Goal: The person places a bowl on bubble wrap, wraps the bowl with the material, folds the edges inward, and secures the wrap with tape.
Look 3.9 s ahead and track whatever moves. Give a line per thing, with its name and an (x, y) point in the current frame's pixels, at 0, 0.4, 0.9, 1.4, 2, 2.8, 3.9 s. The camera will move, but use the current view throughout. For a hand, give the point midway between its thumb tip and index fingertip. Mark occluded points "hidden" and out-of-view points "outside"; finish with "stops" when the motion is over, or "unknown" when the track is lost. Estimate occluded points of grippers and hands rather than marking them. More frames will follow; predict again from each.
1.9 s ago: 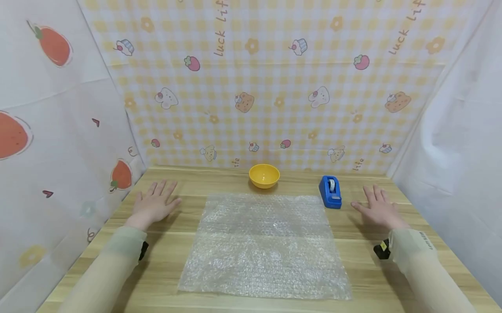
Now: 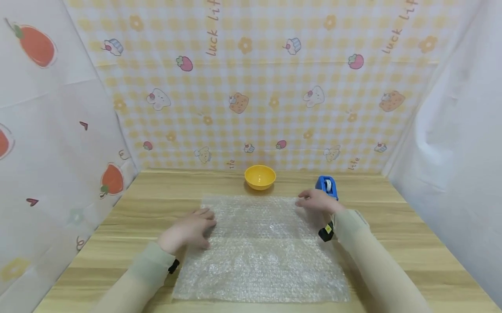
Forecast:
yellow bowl: (260, 177) (260, 177) (260, 177) (259, 178) (261, 177) (269, 192) (267, 223)
right hand: (295, 201) (280, 183) (269, 179) (269, 181) (271, 181) (280, 194) (279, 221)

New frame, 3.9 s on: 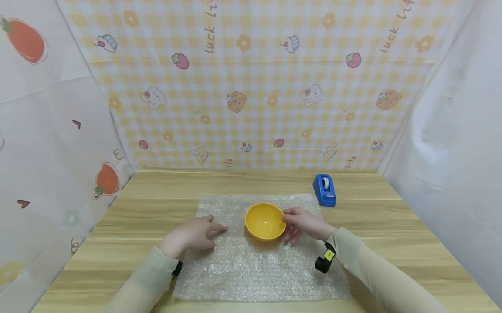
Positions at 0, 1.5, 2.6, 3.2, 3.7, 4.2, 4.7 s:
left hand: (215, 239) (236, 216) (247, 227) stops
right hand: (277, 220) (285, 206) (302, 194) (306, 195) (308, 194) (283, 196) (261, 218)

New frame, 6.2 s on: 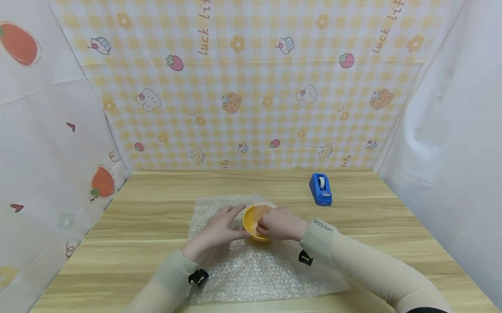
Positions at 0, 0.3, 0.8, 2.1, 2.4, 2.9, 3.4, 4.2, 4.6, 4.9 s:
left hand: (246, 221) (256, 235) (259, 246) stops
right hand: (259, 232) (260, 234) (256, 233) (308, 244) (301, 249) (291, 230) (277, 216) (264, 217) (262, 222) (261, 230)

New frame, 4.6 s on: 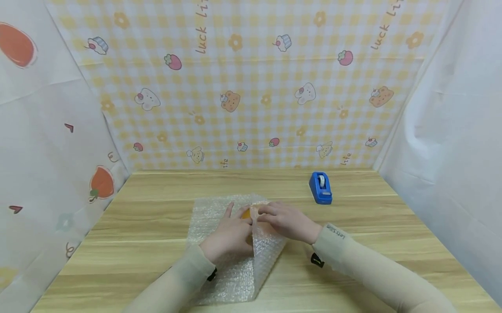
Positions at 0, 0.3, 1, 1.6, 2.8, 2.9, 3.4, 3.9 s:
left hand: (260, 242) (256, 245) (250, 245) (252, 240) (205, 197) (205, 198) (211, 190) (245, 195)
right hand: (261, 222) (260, 229) (257, 243) (258, 245) stops

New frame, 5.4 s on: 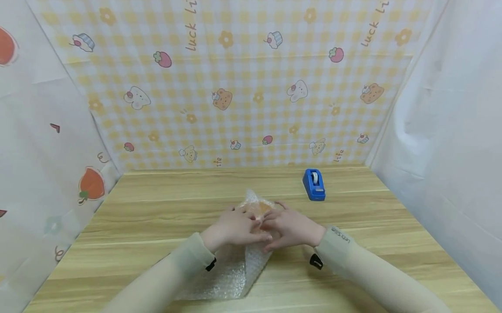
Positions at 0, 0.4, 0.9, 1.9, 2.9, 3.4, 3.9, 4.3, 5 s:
clear bubble wrap sheet: (240, 247) (239, 247) (239, 246) (237, 248) (241, 246) (247, 242) (251, 235) (253, 229) (256, 229)
left hand: (264, 231) (262, 234) (256, 241) (194, 248) (196, 267) (219, 254) (234, 231) (247, 215) (252, 219)
right hand: (258, 242) (257, 239) (252, 244) (250, 238) (250, 237) (250, 237) (251, 239) stops

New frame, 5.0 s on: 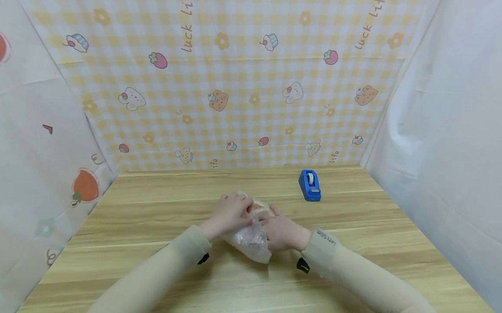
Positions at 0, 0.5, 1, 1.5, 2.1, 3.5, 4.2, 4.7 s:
left hand: (248, 220) (253, 224) (252, 229) (253, 231) (255, 235) stops
right hand: (250, 239) (254, 239) (256, 236) (258, 226) (257, 244) (317, 184) (312, 189) (312, 189)

